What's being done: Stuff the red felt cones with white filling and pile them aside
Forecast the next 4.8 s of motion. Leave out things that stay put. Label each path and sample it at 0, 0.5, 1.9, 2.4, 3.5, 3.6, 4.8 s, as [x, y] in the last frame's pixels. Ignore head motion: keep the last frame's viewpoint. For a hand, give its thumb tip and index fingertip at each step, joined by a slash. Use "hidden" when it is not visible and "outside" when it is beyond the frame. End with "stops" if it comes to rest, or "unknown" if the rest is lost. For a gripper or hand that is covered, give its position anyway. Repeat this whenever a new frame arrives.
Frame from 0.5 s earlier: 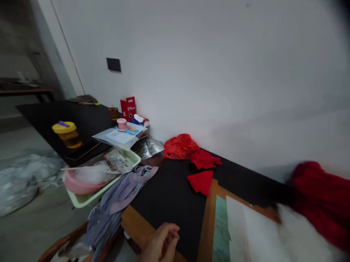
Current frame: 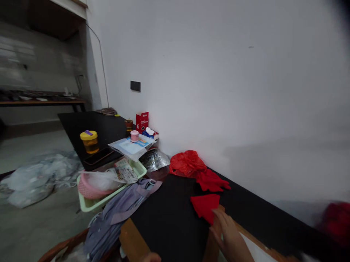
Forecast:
red felt cone: [206, 205] [206, 205] [248, 257] [248, 257] [248, 257] [248, 257] outside
right hand: [214, 226]/[211, 212] [209, 212]/[207, 216] outside outside outside outside unknown

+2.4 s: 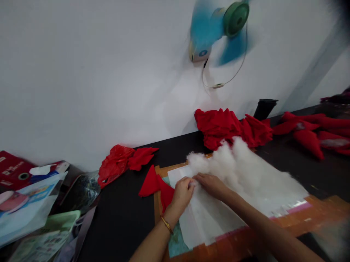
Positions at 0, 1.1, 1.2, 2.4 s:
red felt cone: [166, 194] [166, 194] [166, 194] [183, 191]
small tuft of white filling: [194, 182] [188, 215] [181, 210] hidden
left hand: [191, 185]/[194, 186] [191, 217]/[187, 208] [183, 218]/[180, 203] [188, 202]/[186, 194]
right hand: [204, 182]/[194, 180] [197, 218]/[194, 215] [201, 214]/[202, 213] unknown

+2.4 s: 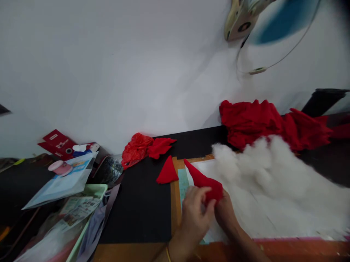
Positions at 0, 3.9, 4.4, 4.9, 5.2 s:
red felt cone: [206, 184] [192, 214] [183, 206] [186, 208] [182, 193]
left hand: [210, 197]/[207, 188] [179, 183]/[183, 183] [171, 182]/[176, 184] [178, 182]/[180, 186] [172, 180]/[166, 174]

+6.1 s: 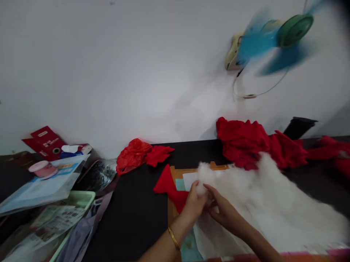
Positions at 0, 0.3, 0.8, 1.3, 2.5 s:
large wad of white filling: [205, 182] [207, 192] [187, 182] [202, 196] [209, 203]
right hand: [214, 203]/[206, 184] [223, 193]/[209, 184] [217, 186]/[216, 169] [214, 209]/[210, 189] [223, 211]/[219, 207]

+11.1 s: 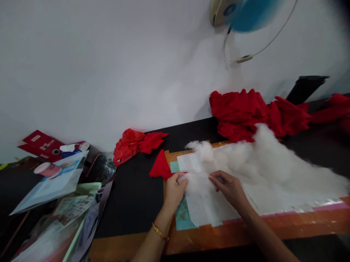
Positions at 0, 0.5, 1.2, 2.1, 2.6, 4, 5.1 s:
red felt cone: [170, 176] [170, 176] [170, 176] [174, 180] [178, 179] [196, 179] [189, 187]
large wad of white filling: [197, 183] [197, 179] [193, 179] [187, 181] [207, 180] hidden hidden
left hand: [186, 181]/[187, 177] [191, 174]/[193, 172] [192, 180]/[192, 172] [174, 187]/[176, 181] [178, 185]/[181, 184] [197, 199]/[199, 197] [193, 181]/[183, 173]
right hand: [209, 176]/[210, 179] [199, 191]/[202, 167] [205, 182]/[206, 176] [187, 188]/[182, 176] [210, 181]/[203, 176] unknown

